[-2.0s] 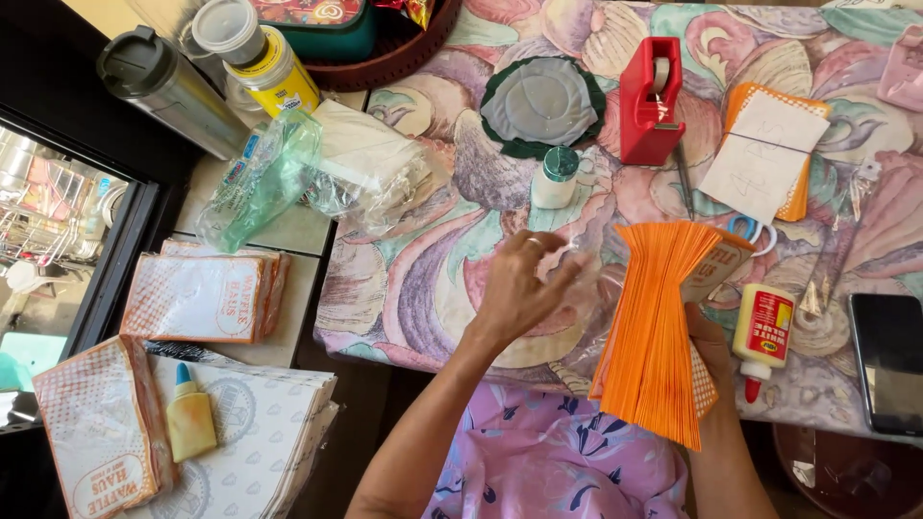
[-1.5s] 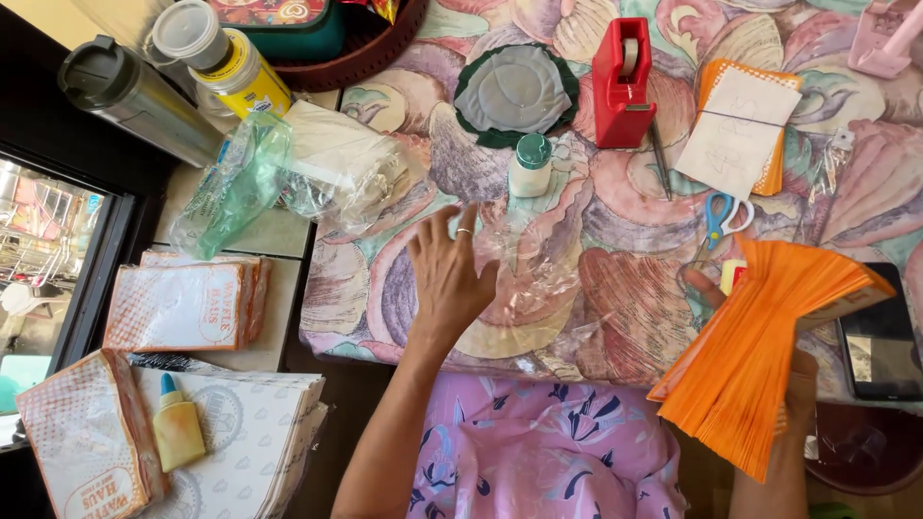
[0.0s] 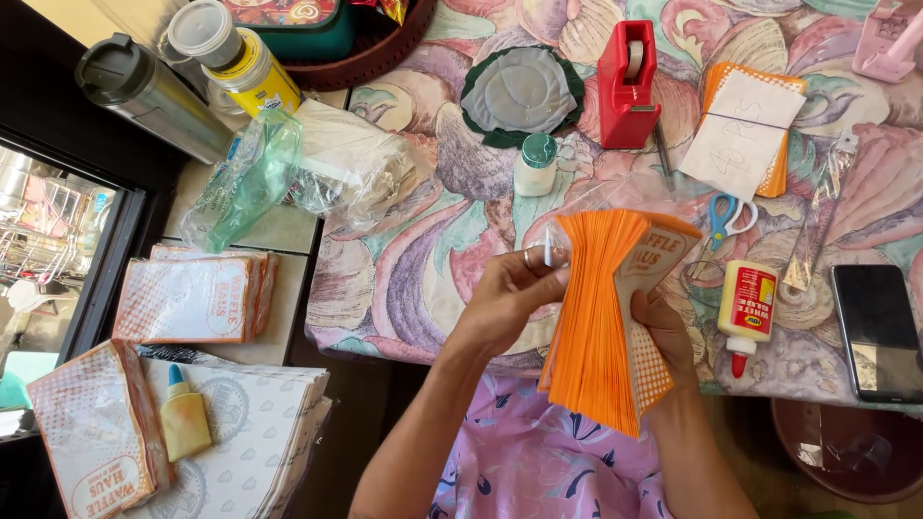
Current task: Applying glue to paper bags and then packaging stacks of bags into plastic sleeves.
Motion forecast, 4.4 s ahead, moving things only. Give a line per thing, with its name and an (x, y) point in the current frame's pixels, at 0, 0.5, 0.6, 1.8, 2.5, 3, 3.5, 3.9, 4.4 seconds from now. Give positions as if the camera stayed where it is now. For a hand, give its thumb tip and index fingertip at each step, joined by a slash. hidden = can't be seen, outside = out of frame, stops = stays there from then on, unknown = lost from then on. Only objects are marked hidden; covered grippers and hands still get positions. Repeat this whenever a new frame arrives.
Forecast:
stack of orange and white waffle paper bags: (613, 310) (695, 331) (656, 339) (763, 332) (707, 322) (682, 300) (653, 259) (652, 263) (644, 281)
clear plastic sleeve: (613, 213) (610, 260) (634, 225) (701, 212) (672, 235) (700, 235) (679, 228) (659, 248) (644, 277)
left hand: (574, 274)/(578, 259) (577, 260)/(584, 251) (610, 266)/(603, 258) (558, 248)/(648, 178) (611, 316)/(706, 267) (678, 384)/(712, 375) (652, 280)/(628, 215) (636, 296)/(602, 231) (595, 304)/(584, 265)
right hand: (632, 291)/(615, 266) (689, 316)/(671, 278) (689, 325)/(681, 278) (794, 354)/(820, 316) (702, 329)/(706, 277) (708, 295)/(726, 271) (641, 293)/(696, 250) (667, 356)/(728, 252) (645, 315)/(637, 288)

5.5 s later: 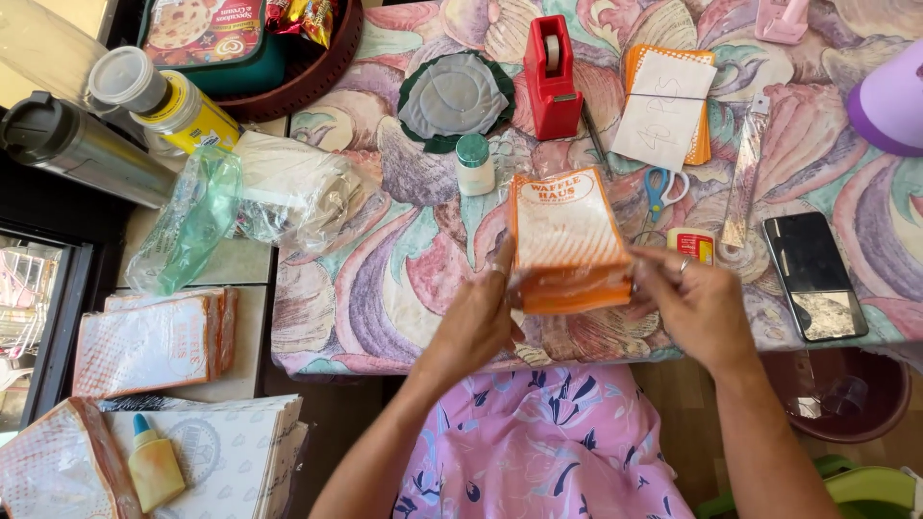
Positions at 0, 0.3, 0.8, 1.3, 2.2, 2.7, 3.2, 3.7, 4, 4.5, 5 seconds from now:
stack of orange and white waffle paper bags: (568, 238) (573, 141) (563, 214) (565, 210) (521, 277) (519, 276) (516, 276) (516, 275) (520, 277) (515, 301) (605, 252)
clear plastic sleeve: (568, 242) (605, 144) (569, 199) (565, 196) (537, 276) (529, 274) (527, 274) (530, 274) (538, 276) (537, 298) (605, 252)
left hand: (513, 287)/(518, 264) (485, 107)/(530, 104) (553, 279)/(497, 151) (574, 232)/(529, 183) (491, 264)/(431, 224) (456, 280)/(441, 261) (452, 281)/(459, 236) (490, 266)/(428, 194) (595, 251)/(556, 194) (571, 295)/(545, 249) (576, 281)/(530, 226)
right hand: (637, 278)/(623, 251) (762, 119)/(738, 104) (687, 124)/(685, 121) (610, 192)/(673, 85) (642, 270)/(639, 255) (625, 279)/(612, 273) (566, 285)/(583, 287) (622, 285)/(619, 247) (613, 300)/(644, 244) (619, 324)/(626, 279) (566, 298)/(686, 183)

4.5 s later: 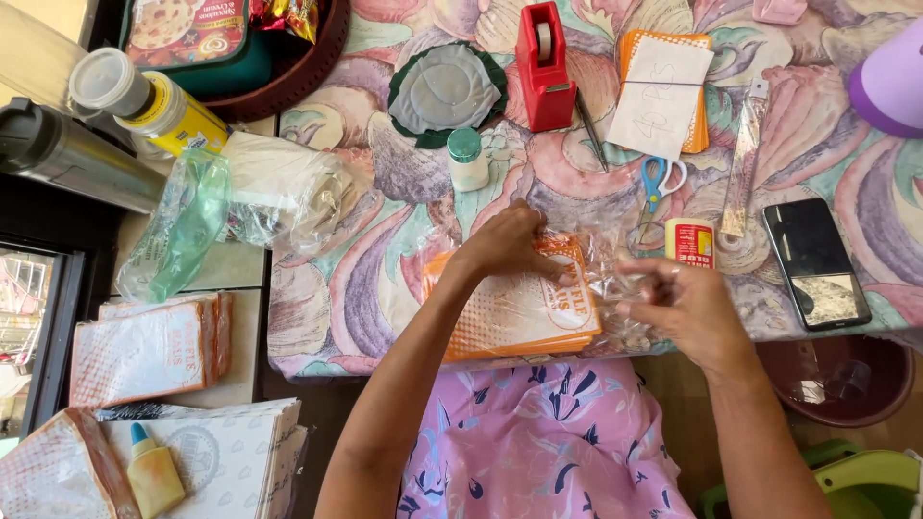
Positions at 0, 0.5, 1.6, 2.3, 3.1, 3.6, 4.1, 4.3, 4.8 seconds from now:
stack of orange and white waffle paper bags: (512, 298) (600, 249) (559, 257) (530, 302) (524, 278) (526, 272) (526, 260) (515, 262) (631, 194)
clear plastic sleeve: (534, 296) (600, 249) (596, 234) (543, 301) (535, 277) (539, 270) (539, 256) (528, 255) (637, 189)
left hand: (568, 292)/(541, 244) (571, 280)/(524, 224) (615, 226)/(575, 231) (473, 339)/(459, 305) (505, 315)/(443, 247) (442, 270)/(459, 264) (514, 250)/(373, 198) (628, 276)/(599, 204) (554, 181)/(558, 166)
right hand: (617, 319)/(623, 274) (561, 298)/(680, 177) (566, 267)/(707, 138) (624, 295)/(624, 293) (646, 264)/(591, 204) (633, 234)/(605, 229) (623, 229)/(610, 240) (620, 230)/(611, 233) (683, 234)/(758, 105)

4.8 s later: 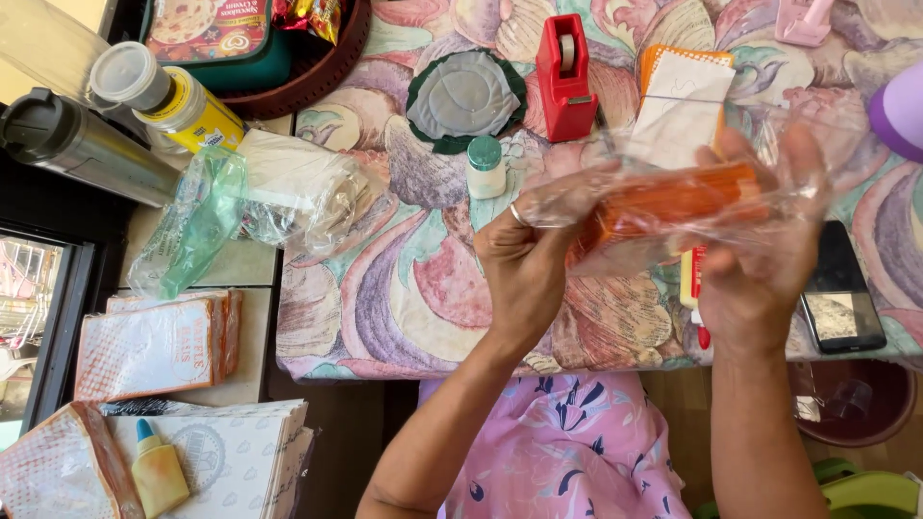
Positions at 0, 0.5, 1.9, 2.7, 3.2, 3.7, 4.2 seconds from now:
stack of orange and white waffle paper bags: (663, 213) (628, 233) (552, 266) (555, 275) (546, 259) (558, 258) (526, 259)
clear plastic sleeve: (671, 209) (622, 233) (564, 265) (569, 268) (556, 256) (570, 255) (549, 250)
left hand: (586, 197)/(590, 182) (567, 212)/(571, 191) (463, 258)/(453, 240) (474, 233)/(461, 242) (488, 256)/(475, 239) (501, 258)/(489, 240) (622, 257)/(618, 221)
right hand: (716, 256)/(798, 130) (641, 229)/(679, 159) (639, 252)/(647, 242) (644, 246)/(663, 239) (622, 241)/(627, 237) (638, 232)/(648, 225) (618, 268)/(623, 227)

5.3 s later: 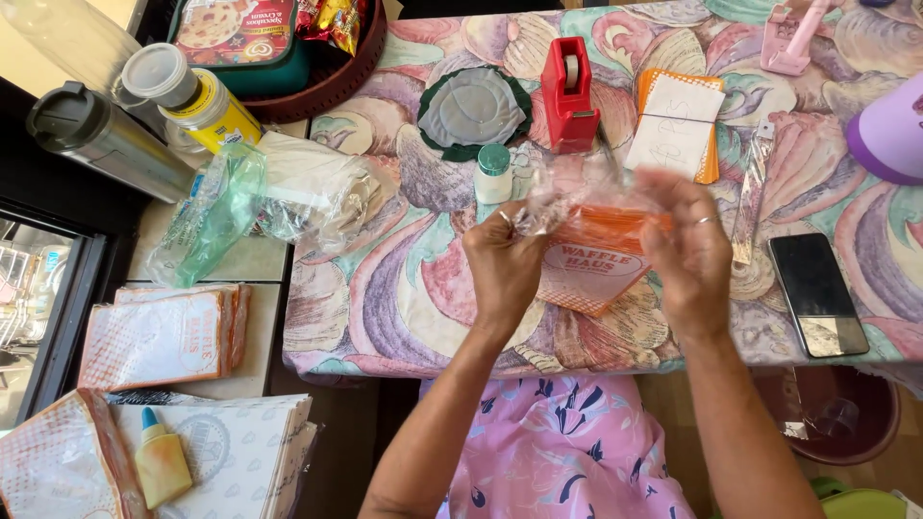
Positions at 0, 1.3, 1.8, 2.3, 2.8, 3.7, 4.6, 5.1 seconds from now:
stack of orange and white waffle paper bags: (594, 257) (555, 274) (560, 287) (544, 275) (591, 265) (560, 390) (591, 311) (556, 279)
clear plastic sleeve: (591, 234) (568, 271) (571, 273) (558, 271) (597, 249) (580, 375) (613, 301) (584, 270)
left hand: (557, 211)/(553, 201) (496, 284)/(487, 260) (469, 250)/(488, 278) (453, 249)/(467, 249) (661, 346)/(540, 282) (645, 327)/(690, 253) (618, 346)/(626, 265) (593, 290)/(620, 231)
right hand: (643, 220)/(642, 183) (641, 262)/(657, 256) (646, 255)/(641, 257) (634, 255)/(648, 246) (612, 202)/(608, 188) (671, 306)/(644, 306) (671, 267)/(639, 259) (676, 251)/(656, 249)

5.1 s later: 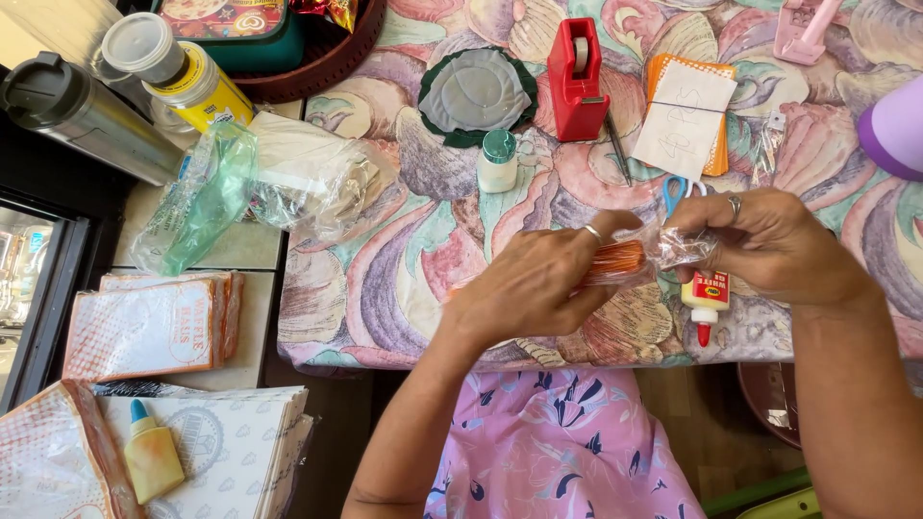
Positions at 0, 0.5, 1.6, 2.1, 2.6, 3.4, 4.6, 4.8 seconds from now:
stack of orange and white waffle paper bags: (562, 274) (567, 296) (566, 289) (564, 287) (567, 292) (536, 289) stops
clear plastic sleeve: (591, 265) (573, 296) (566, 289) (564, 287) (567, 292) (536, 289) stops
left hand: (602, 286)/(632, 225) (680, 299)/(661, 297) (663, 278)/(635, 292) (623, 284)/(619, 285) (634, 287)/(641, 274) (616, 277)/(593, 290) (583, 277)/(582, 272) (582, 273)/(590, 250)
right hand: (687, 246)/(667, 244) (682, 296)/(686, 287) (652, 289)/(658, 277) (669, 281)/(667, 256) (657, 287)/(652, 286) (616, 286)/(623, 277) (597, 273)/(601, 248) (591, 276)/(597, 265)

